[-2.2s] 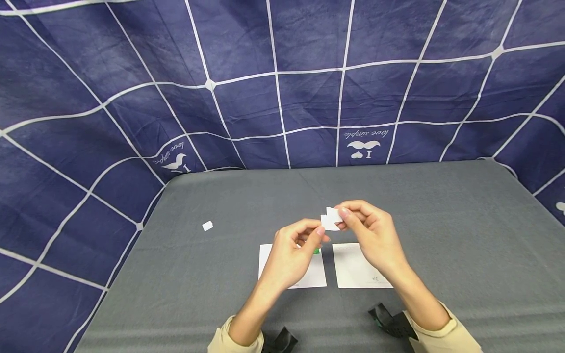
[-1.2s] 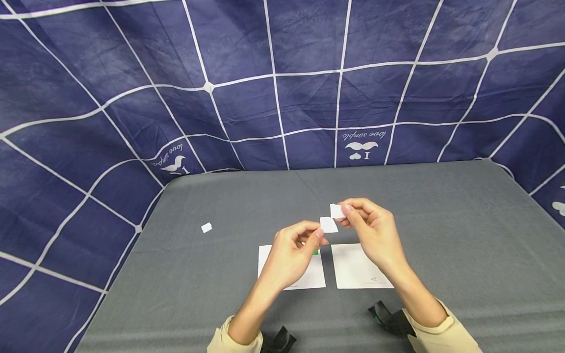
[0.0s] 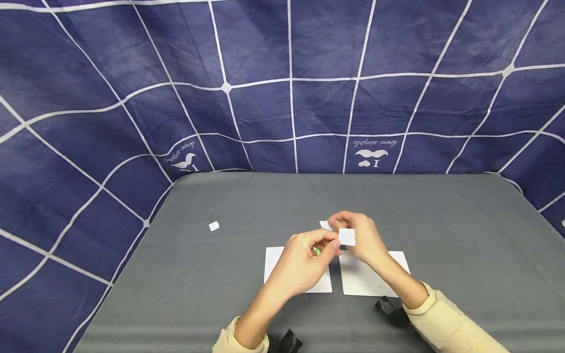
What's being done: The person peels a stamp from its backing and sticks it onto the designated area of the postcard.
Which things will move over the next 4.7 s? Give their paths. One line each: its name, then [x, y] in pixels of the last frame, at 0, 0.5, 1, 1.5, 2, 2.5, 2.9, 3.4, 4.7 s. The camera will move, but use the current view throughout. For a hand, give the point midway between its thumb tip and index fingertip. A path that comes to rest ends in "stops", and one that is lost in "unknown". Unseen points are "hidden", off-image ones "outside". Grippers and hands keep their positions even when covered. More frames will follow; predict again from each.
green stamp with white back: [347, 237] [351, 251] [347, 254] [337, 246] [324, 235] [332, 242] [332, 246] [343, 247] [371, 252]
small white backing paper: [326, 225] [270, 230] [220, 228] [225, 226] stops
left hand: [337, 248] [338, 261] [336, 265] [326, 256] [316, 247] [323, 252] [322, 249] [333, 246] [342, 263]
right hand: [328, 223] [268, 229] [218, 228] [223, 225] [245, 227] [314, 237] [331, 250] [341, 251] [373, 256]

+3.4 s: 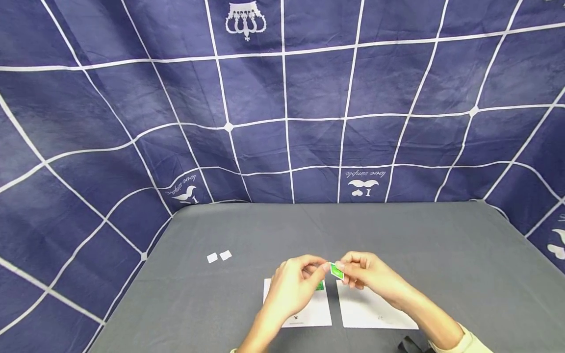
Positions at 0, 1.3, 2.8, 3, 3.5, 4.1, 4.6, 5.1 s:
green stamp with white back: [337, 272] [365, 277] [398, 287] stops
left hand: [328, 271] [337, 287] [355, 309] stops
right hand: [336, 276] [367, 280] [399, 291] [399, 291] [398, 290] [398, 288] stops

